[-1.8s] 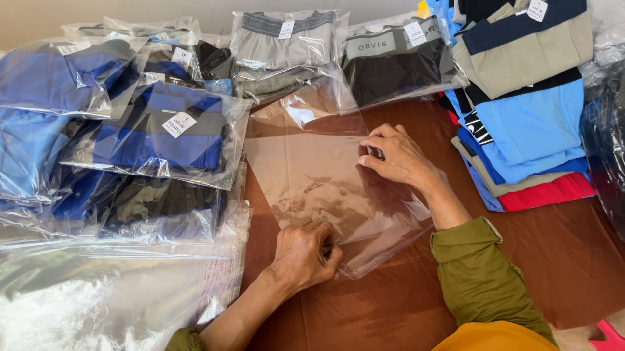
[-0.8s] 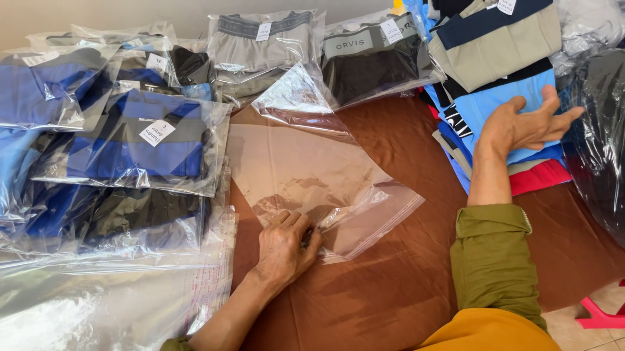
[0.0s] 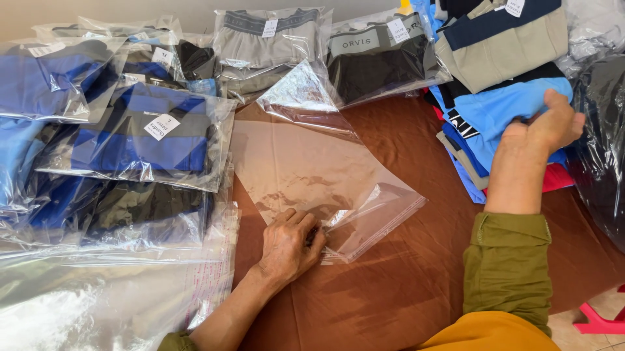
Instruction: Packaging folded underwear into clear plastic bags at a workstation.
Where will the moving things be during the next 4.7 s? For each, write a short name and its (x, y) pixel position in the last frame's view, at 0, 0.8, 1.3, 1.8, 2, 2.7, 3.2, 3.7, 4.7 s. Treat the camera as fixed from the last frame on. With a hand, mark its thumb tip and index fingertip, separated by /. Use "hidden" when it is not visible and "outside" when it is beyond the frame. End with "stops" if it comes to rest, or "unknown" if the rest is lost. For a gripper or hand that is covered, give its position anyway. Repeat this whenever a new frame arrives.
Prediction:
light blue underwear with plain black waistband: (513, 107) (374, 109) (324, 170) (324, 168) (324, 169) (332, 177) (334, 178) (333, 181) (325, 186)
left hand: (318, 228)/(310, 232) (320, 231)/(313, 233) (333, 233)/(320, 217) (331, 231)/(320, 218) (331, 231)/(318, 222) (330, 235)/(316, 229) (331, 237)/(316, 233) (334, 241)/(318, 234) (323, 243)/(314, 241)
right hand: (549, 95)/(582, 113) (404, 105)/(428, 61) (342, 136)/(347, 134) (343, 142)/(345, 144) (346, 128)/(354, 145) (349, 152)/(356, 148) (360, 153)/(351, 112) (349, 153)/(342, 139) (334, 190)/(336, 177)

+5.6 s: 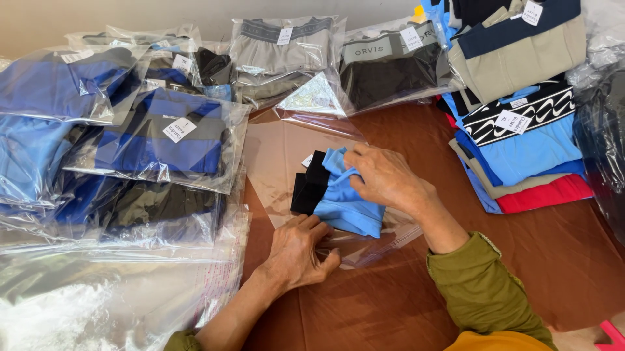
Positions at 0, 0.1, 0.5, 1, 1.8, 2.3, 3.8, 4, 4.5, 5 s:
clear plastic bag: (330, 181) (330, 180) (331, 179) (331, 180) (329, 182) (328, 181) (314, 166) (315, 172) (330, 201) (335, 203)
light blue underwear with plain black waistband: (339, 193) (341, 193) (341, 192) (334, 191) (332, 169) (338, 160) (368, 163) (366, 186) (358, 191) (377, 144)
left hand: (340, 252)/(329, 240) (339, 251)/(329, 240) (332, 248)/(328, 238) (333, 251)/(323, 246) (332, 250)/(323, 248) (315, 236)/(309, 237) (314, 204)/(306, 210) (305, 205)/(305, 206) (337, 258)/(355, 253) (349, 268)/(360, 259)
right hand: (352, 179)/(353, 171) (359, 166)/(360, 159) (362, 177)/(360, 174) (346, 219)/(334, 174) (355, 184)/(344, 166) (359, 168)/(343, 149) (403, 166)/(384, 160) (401, 186)/(396, 190) (390, 187)/(399, 187) (412, 145)/(403, 148)

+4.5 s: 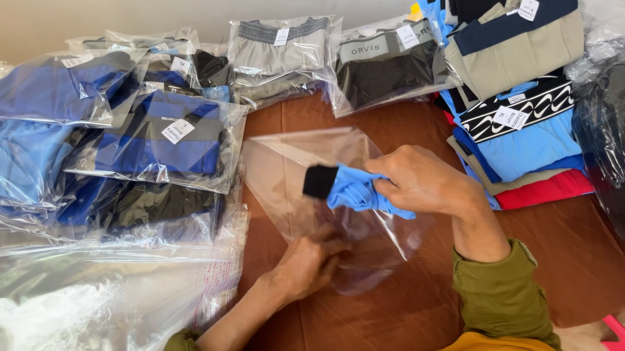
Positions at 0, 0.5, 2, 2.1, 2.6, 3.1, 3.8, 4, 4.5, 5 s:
clear plastic bag: (327, 200) (331, 202) (298, 148) (299, 149) (309, 151) (319, 162) (327, 171) (332, 172) stops
light blue underwear with plain black waistband: (354, 189) (372, 141) (316, 151) (320, 146) (306, 161) (312, 162) (325, 174) (327, 178) (330, 174) (329, 167)
left hand: (334, 256)/(353, 251) (346, 266)/(357, 257) (325, 226)/(327, 191) (322, 225)/(321, 186) (341, 242)/(349, 209) (353, 254)/(359, 221) (273, 204)/(264, 171) (273, 209)/(270, 175) (276, 206)/(266, 176) (272, 194)/(272, 190)
right hand: (386, 185)/(394, 184) (407, 142)/(397, 145) (337, 159)/(327, 138) (340, 156)/(335, 131) (331, 164)/(324, 139) (317, 179)/(322, 156) (350, 175)/(329, 169) (342, 210)/(327, 195) (343, 201)/(332, 164) (332, 190)/(323, 172)

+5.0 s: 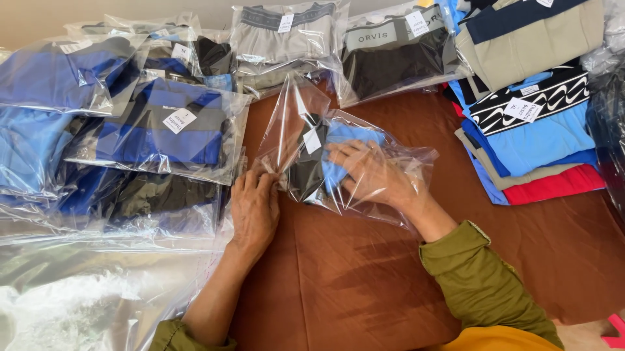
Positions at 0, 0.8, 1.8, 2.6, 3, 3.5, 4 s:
clear plastic bag: (337, 161) (347, 170) (334, 190) (340, 209) (340, 214) (347, 201) (348, 200)
light blue underwear with plain black waistband: (334, 159) (350, 165) (317, 182) (323, 204) (321, 210) (336, 195) (338, 193)
left hand: (276, 186)/(277, 182) (291, 180)/(279, 167) (258, 165)/(247, 153) (265, 166)/(270, 161) (269, 168)/(250, 156) (300, 191)/(259, 160) (300, 196)/(273, 166)
right hand: (338, 182)/(328, 163) (344, 217)/(333, 176) (387, 143)/(386, 129) (371, 161)/(370, 163) (382, 158)/(380, 162) (393, 140)/(389, 145) (384, 151)/(381, 153)

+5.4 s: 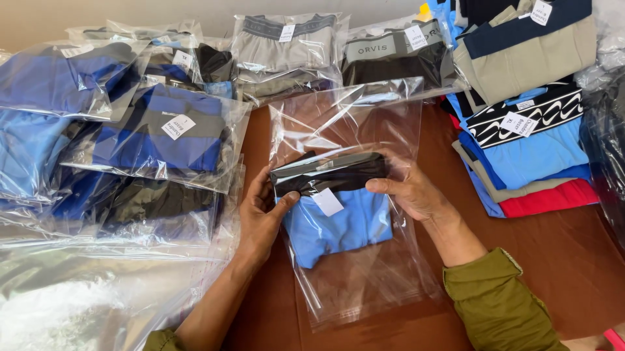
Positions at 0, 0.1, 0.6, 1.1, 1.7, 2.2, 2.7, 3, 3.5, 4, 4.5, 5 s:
clear plastic bag: (347, 203) (344, 204) (344, 206) (345, 204) (346, 195) (344, 194) (341, 196) (328, 194) (335, 192) (336, 198) (336, 207) (334, 211)
light blue underwear with plain black waistband: (335, 207) (332, 206) (333, 203) (331, 200) (332, 196) (338, 193) (329, 199) (318, 198) (318, 192) (325, 200) (323, 204) (322, 212)
left hand: (296, 196)/(270, 164) (293, 193)/(265, 164) (319, 231)/(298, 174) (343, 247)/(324, 189) (301, 204)/(286, 175) (292, 201)/(270, 173) (291, 199)/(259, 169) (280, 192)/(247, 164) (273, 185)/(246, 166) (278, 189)/(262, 173) (273, 183)/(265, 172) (268, 182)/(262, 169)
right hand: (360, 190)/(356, 153) (357, 183)/(357, 148) (373, 174)/(371, 170) (375, 172)/(372, 175) (384, 157)/(380, 152) (385, 159)/(385, 153) (384, 163)/(382, 153) (378, 166)/(377, 161) (384, 166)/(384, 154) (382, 163)/(382, 163) (387, 174)/(385, 177) (385, 167)/(381, 169)

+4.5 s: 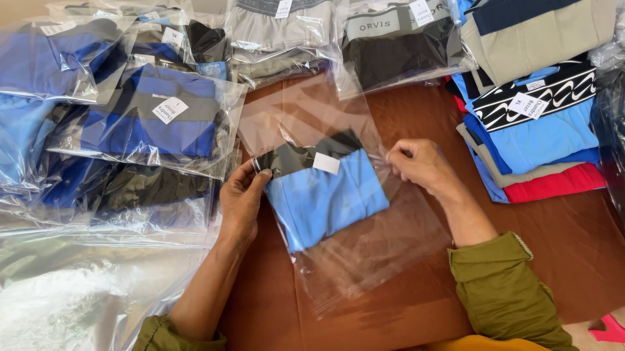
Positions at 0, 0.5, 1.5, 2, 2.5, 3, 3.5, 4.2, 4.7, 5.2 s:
clear plastic bag: (337, 193) (335, 198) (331, 190) (329, 189) (322, 164) (320, 164) (323, 157) (323, 164) (330, 170) (332, 178)
light blue underwear with plain black waistband: (323, 190) (322, 199) (322, 195) (323, 189) (318, 161) (312, 154) (312, 151) (318, 171) (325, 174) (327, 178)
left hand: (272, 169)/(262, 157) (267, 168)/(260, 154) (270, 165)/(261, 155) (268, 183)/(243, 150) (266, 175)/(237, 142) (340, 224)/(325, 206) (319, 197)/(319, 194) (352, 241)/(354, 233) (315, 197)/(303, 171) (321, 197)/(302, 168)
right hand: (390, 159)/(387, 163) (387, 152)/(384, 154) (390, 136)/(386, 141) (379, 160)/(383, 158) (386, 138)/(385, 117) (378, 166)/(377, 168) (335, 224)/(319, 223) (326, 216)/(323, 164) (326, 198)/(317, 166) (318, 201)/(306, 168)

